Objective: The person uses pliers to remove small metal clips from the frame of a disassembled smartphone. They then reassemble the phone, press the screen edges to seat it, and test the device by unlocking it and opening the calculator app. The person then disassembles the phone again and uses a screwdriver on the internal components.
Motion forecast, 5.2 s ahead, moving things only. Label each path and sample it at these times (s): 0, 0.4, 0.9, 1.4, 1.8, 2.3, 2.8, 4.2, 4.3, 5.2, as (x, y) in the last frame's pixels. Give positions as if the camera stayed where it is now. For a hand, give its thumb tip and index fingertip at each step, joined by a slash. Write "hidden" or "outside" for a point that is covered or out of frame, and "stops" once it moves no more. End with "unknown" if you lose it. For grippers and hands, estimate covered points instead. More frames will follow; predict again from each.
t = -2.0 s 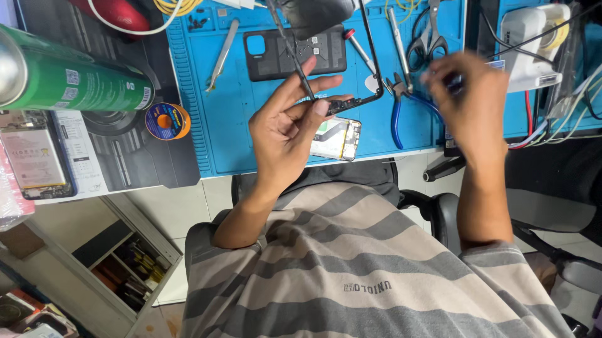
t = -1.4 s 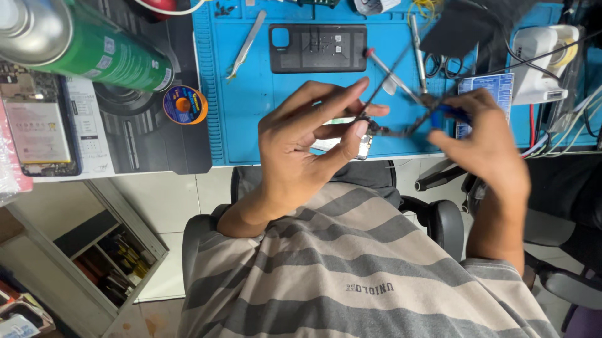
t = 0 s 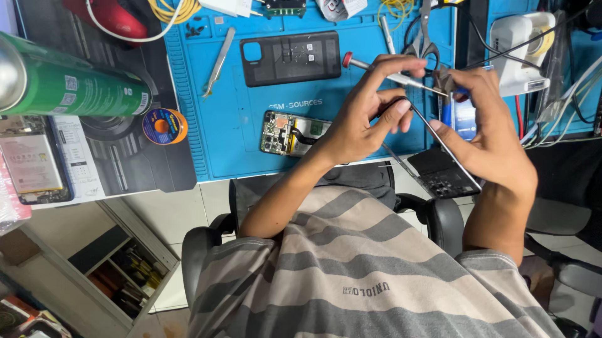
black phone midframe: (425, 150) (420, 144) (403, 123) (384, 110) (411, 95) (418, 73) (418, 66) (442, 67) stops
blue-handled cutting pliers: (447, 96) (443, 103) (479, 80) (493, 93) (448, 141) (402, 152) (395, 153) (400, 149) stops
red-capped precision screwdriver: (393, 75) (393, 75) (368, 71) (355, 39) (379, 51) (360, 35) stops
left hand: (408, 103)/(418, 67) (419, 107)/(421, 93) (400, 81)/(397, 73) (380, 68)/(371, 26) (365, 86)/(375, 57) (347, 106)/(370, 65) (348, 121)/(368, 79) (357, 125)/(383, 87) (356, 123)/(384, 85) (356, 124)/(386, 82)
right hand: (434, 126)/(444, 79) (419, 123)/(436, 92) (455, 90)/(487, 54) (465, 100)/(492, 71) (415, 173)/(443, 125) (392, 180)/(401, 125) (385, 167)/(405, 130) (392, 158)/(401, 123) (383, 158)/(399, 122) (387, 156)/(405, 125)

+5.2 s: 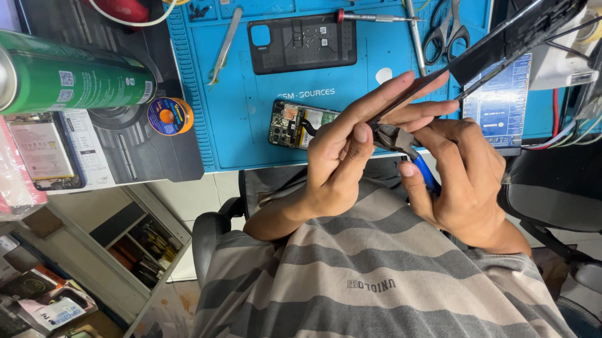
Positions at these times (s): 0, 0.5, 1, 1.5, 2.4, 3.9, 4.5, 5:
black phone midframe: (473, 70) (473, 71) (474, 85) (463, 72) (457, 115) (450, 145) (437, 137) (433, 143)
blue-handled cutting pliers: (415, 157) (415, 157) (414, 156) (412, 152) (454, 152) (430, 139) (429, 121) (425, 129)
left hand: (365, 131)/(403, 83) (368, 133)/(404, 83) (369, 133)/(404, 89) (365, 127)/(397, 84) (362, 108)/(407, 79) (376, 118)/(420, 103) (370, 116)/(410, 92) (378, 119)/(413, 91)
right hand: (399, 159)/(422, 127) (398, 150)/(418, 126) (398, 147)/(414, 128) (396, 145)/(412, 127) (447, 153)/(460, 112) (469, 141)/(450, 107) (458, 112)/(448, 91) (466, 102)/(457, 92)

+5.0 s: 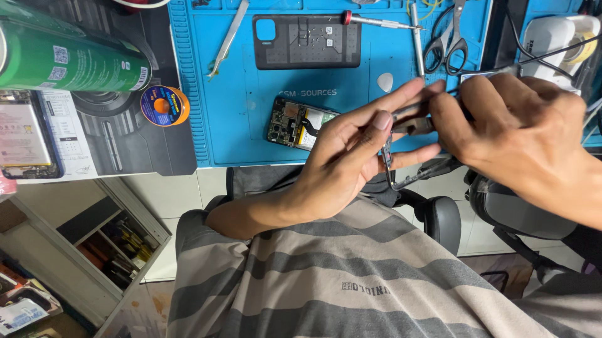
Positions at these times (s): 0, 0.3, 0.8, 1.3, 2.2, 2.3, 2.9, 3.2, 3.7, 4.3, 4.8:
black phone midframe: (437, 136) (438, 152) (446, 147) (450, 143) (450, 142) (448, 142) (431, 124) (421, 117) (429, 121) (433, 114) (434, 114)
blue-handled cutting pliers: (425, 125) (462, 119) (448, 145) (449, 146) (449, 145) (445, 146) (431, 120) (422, 108) (442, 104) (439, 117) (440, 117)
left hand: (385, 111)/(419, 85) (380, 119)/(418, 91) (379, 124)/(420, 94) (376, 129)/(420, 88) (376, 128)/(424, 90) (375, 129)/(421, 90) (366, 115)/(404, 81) (358, 112)/(389, 81) (354, 110)/(392, 77) (354, 109)/(400, 69) (354, 113)/(398, 74)
right hand: (465, 101)/(458, 90) (467, 117)/(485, 85) (473, 122)/(457, 98) (469, 133)/(462, 105) (478, 128)/(470, 108) (474, 121)/(477, 107) (441, 83)/(458, 74) (447, 78)/(471, 73) (446, 72)/(455, 33) (450, 78)/(480, 77) (455, 77)/(485, 79)

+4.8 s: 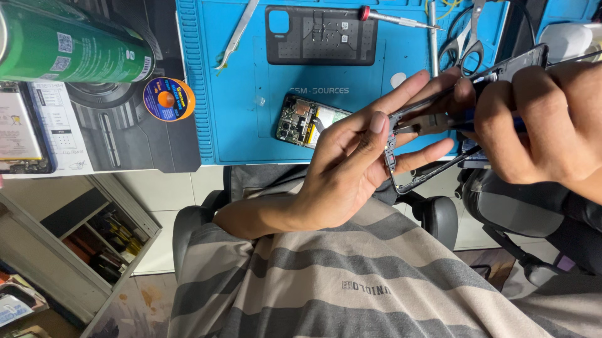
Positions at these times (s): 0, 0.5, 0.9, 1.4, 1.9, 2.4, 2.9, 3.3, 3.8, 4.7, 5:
black phone midframe: (461, 120) (460, 118) (438, 108) (410, 124) (424, 127) (402, 129) (406, 132) (417, 137) (420, 137) (417, 137) (415, 132)
blue-handled cutting pliers: (461, 122) (457, 116) (437, 102) (449, 129) (437, 154) (384, 233) (438, 158) (439, 163) (439, 168) (435, 163) (431, 157)
left hand: (378, 116)/(423, 76) (397, 114)/(430, 74) (405, 118)/(413, 76) (416, 134)/(428, 100) (411, 131)/(433, 101) (391, 92)/(394, 94) (394, 121)/(407, 104) (382, 138)/(414, 104) (383, 146)/(410, 116) (383, 145)/(410, 110) (381, 146)/(412, 100)
right hand: (480, 82)/(512, 86) (486, 86)/(507, 79) (449, 87)/(486, 89) (431, 156)/(456, 115) (444, 175)/(411, 151) (414, 238)/(358, 204) (426, 168)/(411, 152) (434, 175)/(415, 157) (432, 184)/(421, 169) (419, 170)/(422, 149) (415, 160)/(412, 138)

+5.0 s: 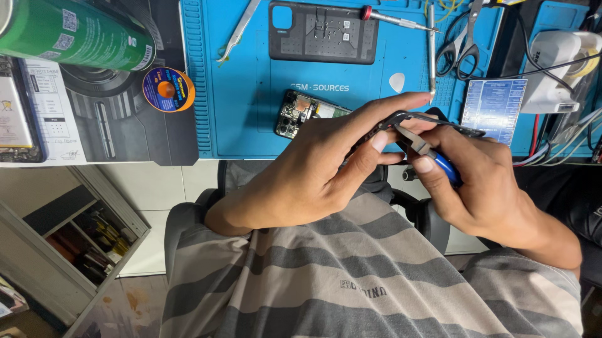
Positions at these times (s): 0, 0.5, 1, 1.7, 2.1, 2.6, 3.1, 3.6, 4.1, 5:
black phone midframe: (421, 126) (420, 122) (419, 124) (443, 91) (443, 66) (433, 67) (410, 59) (423, 60) stops
blue-handled cutting pliers: (431, 155) (432, 150) (431, 152) (445, 165) (451, 156) (402, 179) (420, 184) (413, 148) (411, 150) (405, 145)
left hand: (387, 139)/(419, 94) (390, 134)/(415, 85) (389, 138)/(412, 83) (374, 123)/(390, 85) (384, 133)/(395, 86) (386, 142)/(387, 90) (373, 132)/(371, 76) (382, 138)/(382, 87) (386, 137)/(382, 92) (378, 134)/(370, 88)
right hand: (415, 157)/(412, 136) (419, 155)/(404, 129) (416, 157)/(408, 125) (434, 179)/(419, 140) (405, 207)/(425, 160) (407, 186)/(397, 172) (438, 213)/(412, 140) (395, 147)/(421, 105) (396, 140)/(423, 118) (388, 138)/(412, 114)

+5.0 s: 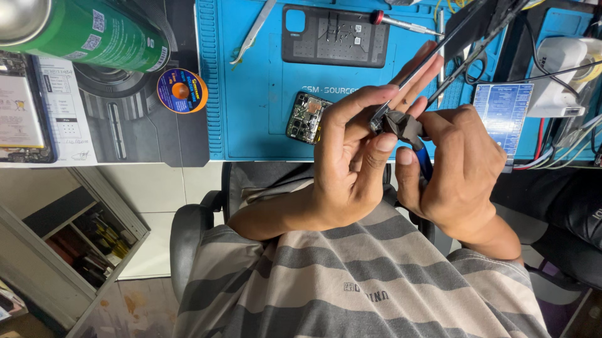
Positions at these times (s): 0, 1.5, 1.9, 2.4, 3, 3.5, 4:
black phone midframe: (442, 61) (441, 64) (451, 67) (463, 108) (443, 151) (409, 128) (396, 94)
blue-handled cutting pliers: (418, 146) (417, 141) (422, 140) (488, 188) (581, 127) (519, 128) (522, 70)
left hand: (394, 134)/(387, 89) (379, 132)/(380, 86) (379, 134)/(384, 93) (375, 123)/(390, 102) (403, 139)/(415, 102) (387, 89)/(392, 88) (373, 57)/(378, 26)
right hand: (400, 138)/(425, 115) (396, 142)/(413, 122) (403, 146)/(416, 127) (446, 201)/(467, 163) (498, 133)/(523, 128) (455, 135)/(490, 125) (450, 90)/(478, 76)

